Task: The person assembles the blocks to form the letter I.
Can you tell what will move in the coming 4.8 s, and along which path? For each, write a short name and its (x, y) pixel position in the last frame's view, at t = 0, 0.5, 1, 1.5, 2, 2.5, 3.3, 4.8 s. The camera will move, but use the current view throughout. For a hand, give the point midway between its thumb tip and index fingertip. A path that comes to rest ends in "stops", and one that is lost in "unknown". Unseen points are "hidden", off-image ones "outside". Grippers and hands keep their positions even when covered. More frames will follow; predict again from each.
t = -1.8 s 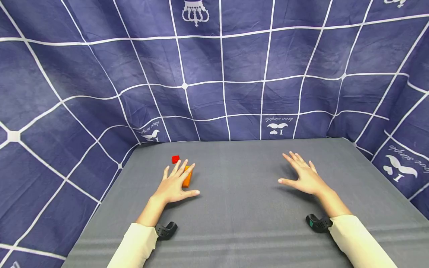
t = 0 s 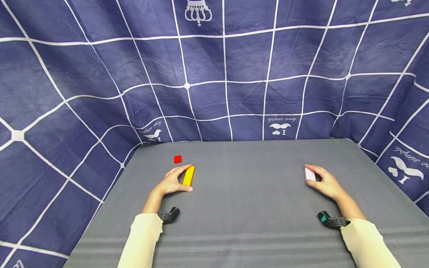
long yellow block: (189, 176) (189, 176) (190, 175) (194, 177) (203, 178) (213, 180) (228, 184) (240, 189)
left hand: (188, 179) (188, 179) (188, 178) (194, 180) (204, 181) (214, 184) (229, 187) (243, 192)

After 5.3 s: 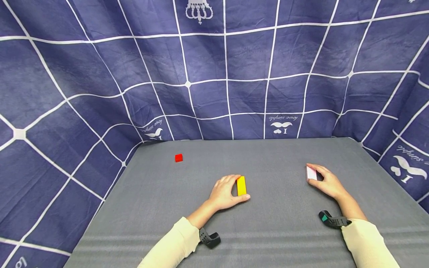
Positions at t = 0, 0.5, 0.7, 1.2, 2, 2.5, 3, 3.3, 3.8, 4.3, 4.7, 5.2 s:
pale pink block: (311, 173) (312, 173) (310, 173) (298, 175) (281, 181) (272, 185) (262, 192) (256, 196) (247, 208) (244, 214) stops
right hand: (309, 174) (310, 174) (309, 174) (297, 176) (278, 183) (269, 188) (259, 195) (252, 200) (242, 212) (238, 219) stops

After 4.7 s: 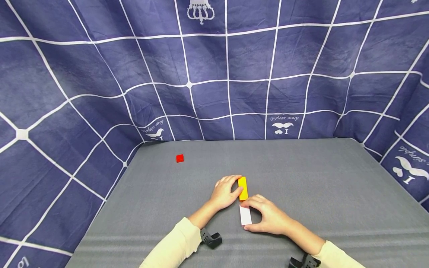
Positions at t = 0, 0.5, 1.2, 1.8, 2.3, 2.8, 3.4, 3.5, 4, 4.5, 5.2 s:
right hand: (240, 220) (240, 218) (239, 216) (242, 202) stops

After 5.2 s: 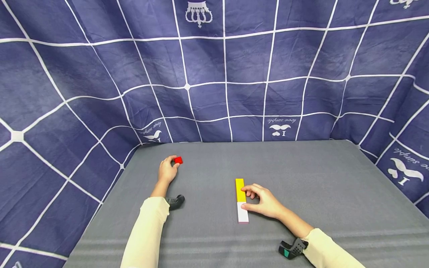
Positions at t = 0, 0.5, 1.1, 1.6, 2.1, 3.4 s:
small red cube: (178, 160) (188, 160) (199, 162) (209, 162) (220, 164) (238, 170)
left hand: (173, 161) (183, 161) (195, 163) (205, 163) (217, 165) (236, 172)

